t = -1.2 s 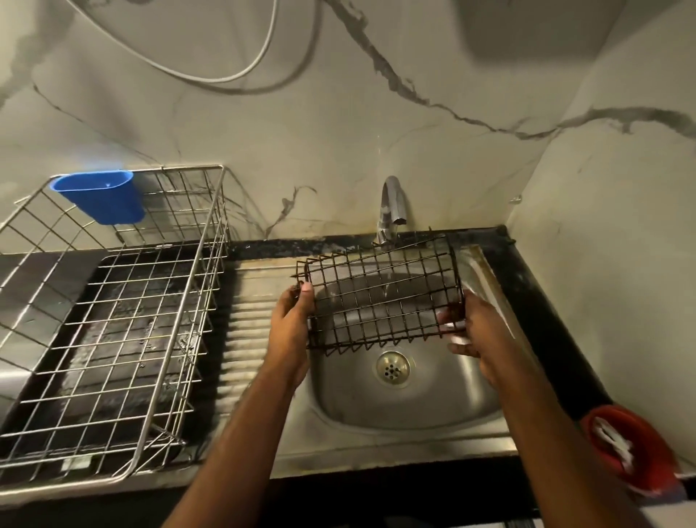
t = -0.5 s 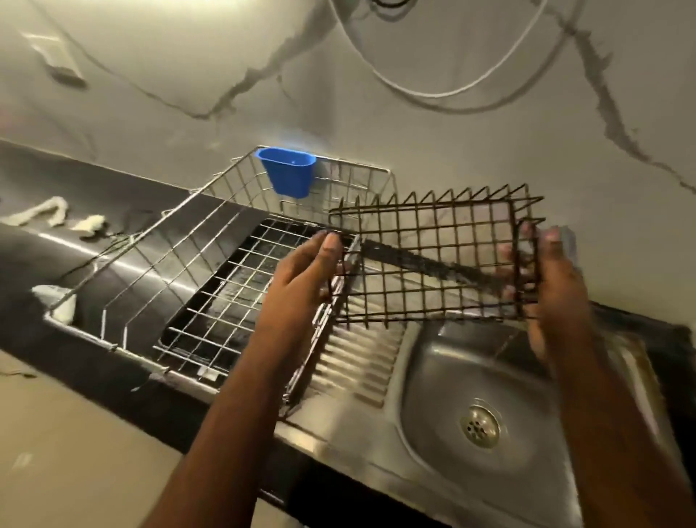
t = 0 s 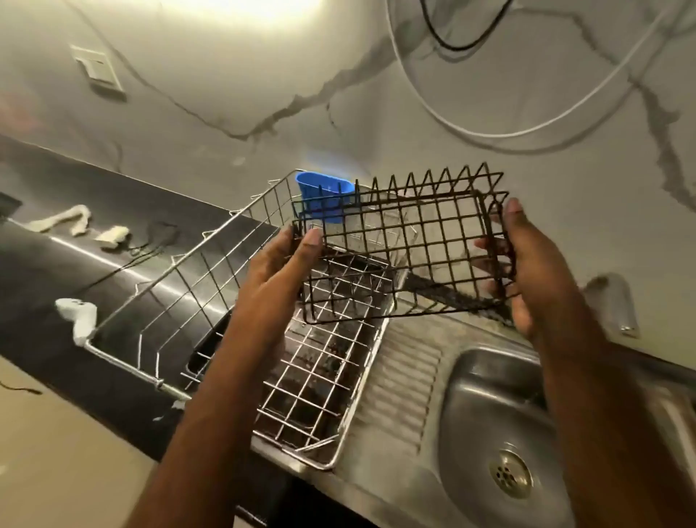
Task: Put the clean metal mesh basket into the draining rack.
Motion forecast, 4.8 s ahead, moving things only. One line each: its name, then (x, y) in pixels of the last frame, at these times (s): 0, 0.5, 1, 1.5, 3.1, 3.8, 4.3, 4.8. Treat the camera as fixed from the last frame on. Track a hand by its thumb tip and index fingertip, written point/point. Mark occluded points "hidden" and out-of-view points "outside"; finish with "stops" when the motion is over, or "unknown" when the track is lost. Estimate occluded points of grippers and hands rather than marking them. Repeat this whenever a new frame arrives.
dark metal mesh basket: (400, 248) (311, 286) (325, 312) (322, 317) (295, 298) stops
left hand: (317, 228)/(311, 228) (210, 248)/(222, 261) (256, 291)/(257, 318) (261, 292)/(267, 329) (562, 366)/(559, 351) (563, 339)/(553, 320) (545, 330)/(537, 308) (539, 339)/(534, 320)
right hand: (509, 200)/(480, 214) (331, 206)/(335, 224) (330, 247)/(342, 258) (335, 254)/(345, 263) (571, 388)/(576, 356) (606, 364)/(601, 353) (590, 344)/(586, 328) (582, 326)/(577, 322)

